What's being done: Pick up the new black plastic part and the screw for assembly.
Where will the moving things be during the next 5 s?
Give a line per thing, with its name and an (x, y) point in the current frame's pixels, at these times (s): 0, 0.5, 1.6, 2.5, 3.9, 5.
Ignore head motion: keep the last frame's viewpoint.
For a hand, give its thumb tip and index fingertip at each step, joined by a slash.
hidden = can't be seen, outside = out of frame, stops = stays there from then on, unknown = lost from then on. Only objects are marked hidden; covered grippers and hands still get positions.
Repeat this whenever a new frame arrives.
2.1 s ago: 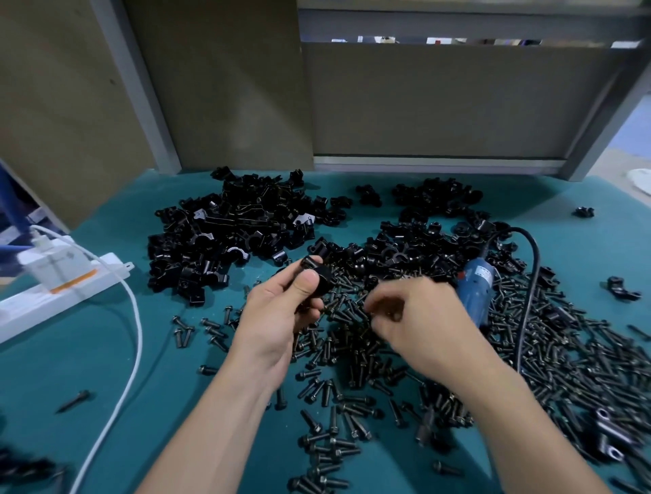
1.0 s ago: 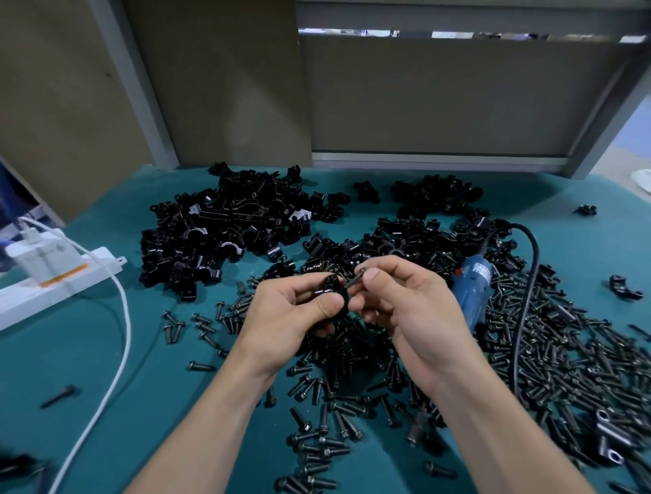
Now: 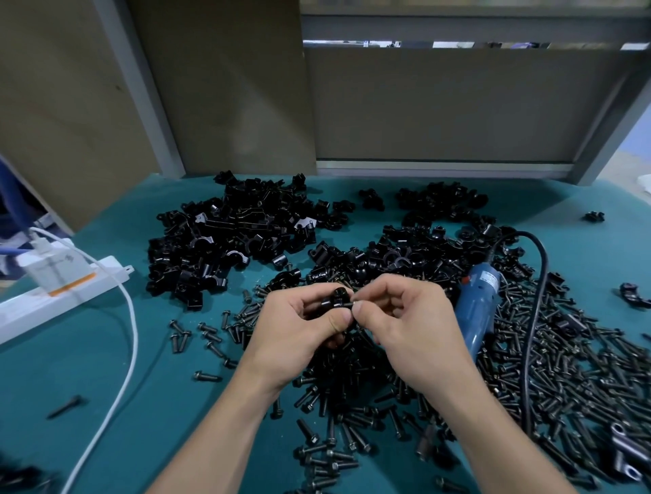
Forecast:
black plastic clamp body: (335, 305) (343, 302) (338, 305) (318, 297) (296, 281) (332, 299)
left hand: (350, 312)/(358, 295) (350, 300)/(361, 276) (349, 308)/(357, 278) (318, 294)/(321, 274) (296, 276)/(305, 263) (337, 304)/(335, 278)
right hand: (350, 304)/(350, 306) (362, 294)/(360, 298) (358, 293)/(361, 317) (378, 314)/(366, 317) (327, 329)/(328, 347) (366, 290)/(359, 296)

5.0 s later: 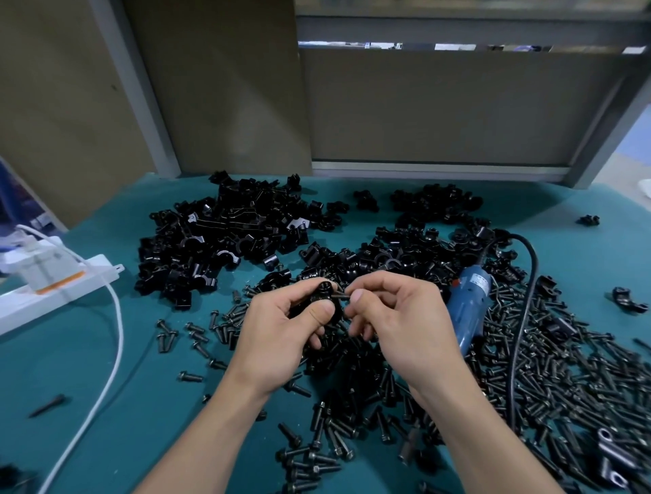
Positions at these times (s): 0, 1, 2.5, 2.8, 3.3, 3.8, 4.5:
black plastic clamp body: (320, 300) (327, 307) (322, 305) (324, 307) (323, 307) (322, 310) (331, 309)
left hand: (325, 305)/(324, 279) (337, 313)/(347, 284) (333, 309)/(331, 279) (337, 312)/(349, 284) (344, 316)/(341, 281) (339, 323)/(351, 296) (344, 313)/(349, 283)
right hand: (353, 292)/(345, 297) (350, 285)/(360, 328) (343, 298)/(345, 312) (345, 289)/(350, 319) (349, 298)/(350, 324) (349, 307)/(346, 315) (354, 287)/(358, 320)

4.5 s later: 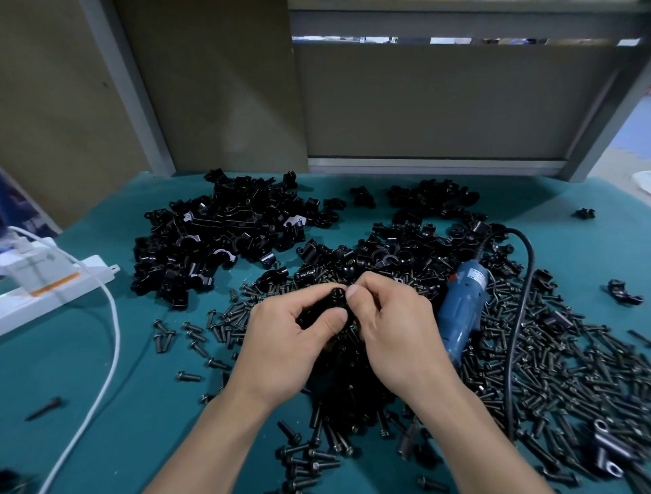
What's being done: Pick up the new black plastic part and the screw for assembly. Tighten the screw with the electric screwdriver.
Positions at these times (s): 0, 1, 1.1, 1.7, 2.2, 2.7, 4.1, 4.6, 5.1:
black plastic clamp body: (329, 307) (332, 309) (332, 307) (332, 309) (313, 301) (305, 293) (323, 314) (318, 315) (314, 315)
blue electric screwdriver: (460, 313) (460, 313) (460, 313) (460, 313) (460, 313) (471, 318) (473, 246) (463, 250) (458, 249)
left hand: (342, 310)/(347, 280) (340, 311)/(354, 286) (344, 310)/(353, 284) (350, 311)/(369, 288) (327, 302)/(336, 282) (315, 288)/(322, 285) (348, 320)/(337, 326) (339, 325)/(331, 324) (336, 325)/(327, 328)
right hand: (352, 284)/(356, 317) (350, 291)/(357, 325) (351, 291)/(355, 315) (351, 293)/(359, 316) (405, 248)/(412, 281) (440, 317)/(462, 332) (433, 224)/(453, 224) (426, 229)/(445, 233) (420, 228)/(439, 232)

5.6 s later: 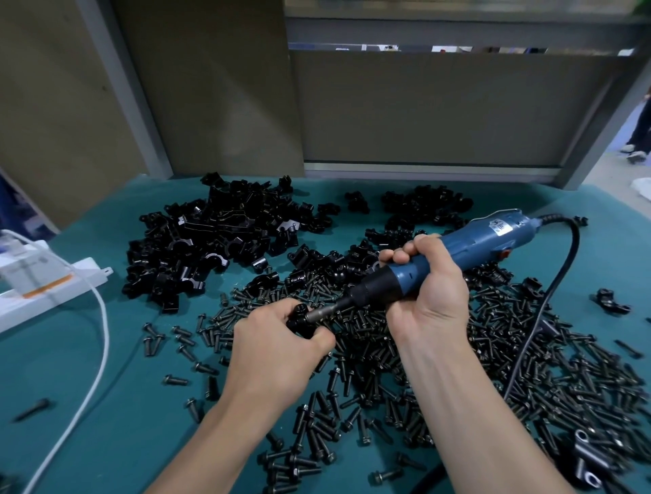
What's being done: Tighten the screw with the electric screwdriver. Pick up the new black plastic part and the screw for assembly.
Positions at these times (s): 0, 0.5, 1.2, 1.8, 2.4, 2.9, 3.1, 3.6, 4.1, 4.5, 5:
black plastic clamp body: (300, 321) (304, 323) (271, 302) (278, 302) (262, 295) (269, 295) (271, 298) (272, 297) (299, 306) (295, 299) (284, 299)
blue electric screwdriver: (444, 258) (445, 250) (437, 256) (457, 316) (455, 322) stops
black plastic clamp cap: hidden hidden hidden hidden hidden (412, 244) (425, 248) (414, 239) (345, 296) (338, 299) (334, 297)
left hand: (320, 331)/(311, 335) (325, 335)/(312, 344) (296, 298)/(298, 289) (307, 308)/(303, 292) (294, 294)/(284, 280) (302, 298)/(291, 281) (303, 303)/(294, 285) (302, 304)/(292, 288) (334, 323)/(332, 290) (319, 307)/(326, 293) (307, 302)/(311, 292)
right hand: (403, 237)/(421, 238) (401, 233)/(421, 225) (432, 231)/(427, 232) (441, 324)/(459, 300) (403, 260)/(385, 234) (426, 255)/(405, 236) (433, 256)/(412, 242) (422, 234)/(411, 230) (353, 319)/(358, 300) (339, 325)/(340, 287) (341, 309)/(333, 287)

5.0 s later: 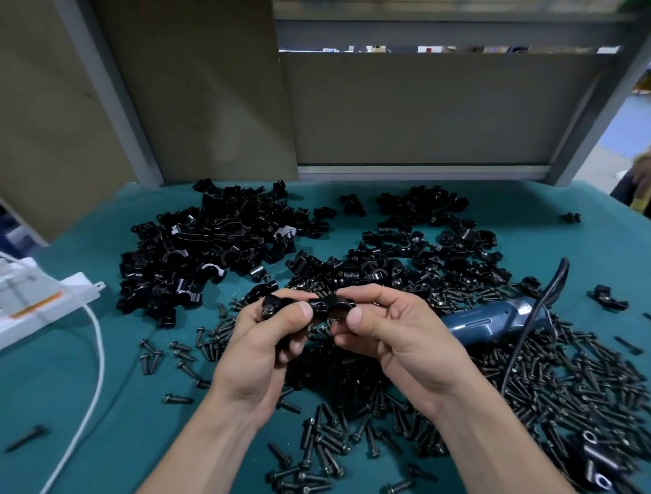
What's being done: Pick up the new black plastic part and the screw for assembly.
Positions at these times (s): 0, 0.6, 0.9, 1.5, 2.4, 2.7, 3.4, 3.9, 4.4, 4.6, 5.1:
black plastic clamp body: (286, 311) (269, 313) (272, 313) (274, 312) (263, 300) (273, 309) (279, 308) (272, 306) (296, 318) (293, 315) (303, 321)
bunch of black plastic parts: (407, 263) (407, 263) (399, 266) (492, 255) (511, 258) stops
dark metal screw: hidden hidden hidden hidden hidden hidden hidden hidden (365, 303) (367, 295) (345, 305)
left hand: (310, 314)/(313, 302) (293, 297)/(297, 306) (295, 297)/(302, 310) (301, 300)/(305, 307) (286, 295)/(276, 280) (306, 311)/(297, 297) (310, 312)/(299, 301) (300, 308)/(289, 291) (331, 324)/(320, 303) (328, 320)/(317, 292) (336, 330)/(328, 309)
right hand: (346, 321)/(336, 297) (390, 259)/(378, 249) (369, 271)/(366, 246) (485, 240)/(481, 233) (362, 315)/(366, 314) (370, 324)/(368, 317) (375, 328)/(355, 325) (373, 331)/(344, 329) (367, 301)/(368, 292) (361, 310)/(364, 291) (351, 308)/(347, 301)

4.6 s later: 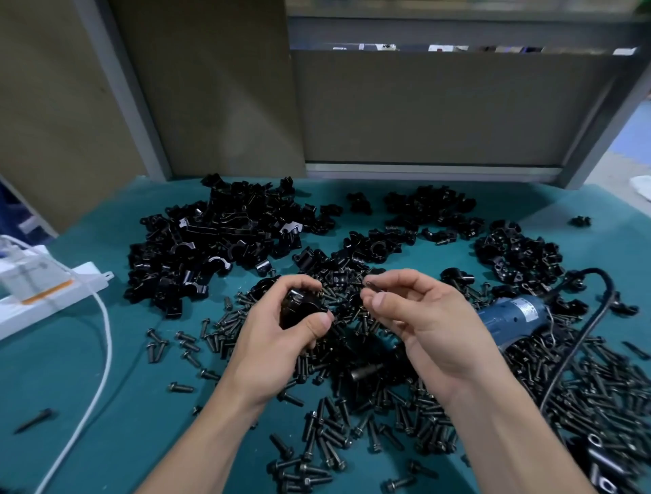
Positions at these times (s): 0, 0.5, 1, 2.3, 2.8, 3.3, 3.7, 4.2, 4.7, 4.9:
black plastic clamp body: (298, 309) (308, 315) (313, 317) (316, 320) (321, 331) (318, 330) (311, 324) (311, 317) (317, 324) (316, 325)
dark metal screw: (372, 290) (350, 300) (344, 312) (342, 314) (346, 322) (344, 333) (339, 331) (336, 313) hidden hidden
left hand: (333, 315)/(323, 287) (341, 325)/(333, 304) (343, 331)/(335, 305) (344, 339)/(335, 307) (348, 351)/(343, 316) (346, 349)/(340, 321) (338, 334)/(333, 318) (343, 335)/(331, 307) (350, 343)/(338, 310) (349, 346)/(344, 322)
right hand: (367, 305)/(370, 286) (356, 304)/(352, 296) (350, 307)/(353, 319) (345, 316)/(353, 339) (347, 323)/(352, 346) (345, 335)/(352, 343) (345, 329)/(338, 332) (338, 312)/(347, 326) (345, 322)/(355, 342) (346, 321)/(365, 351)

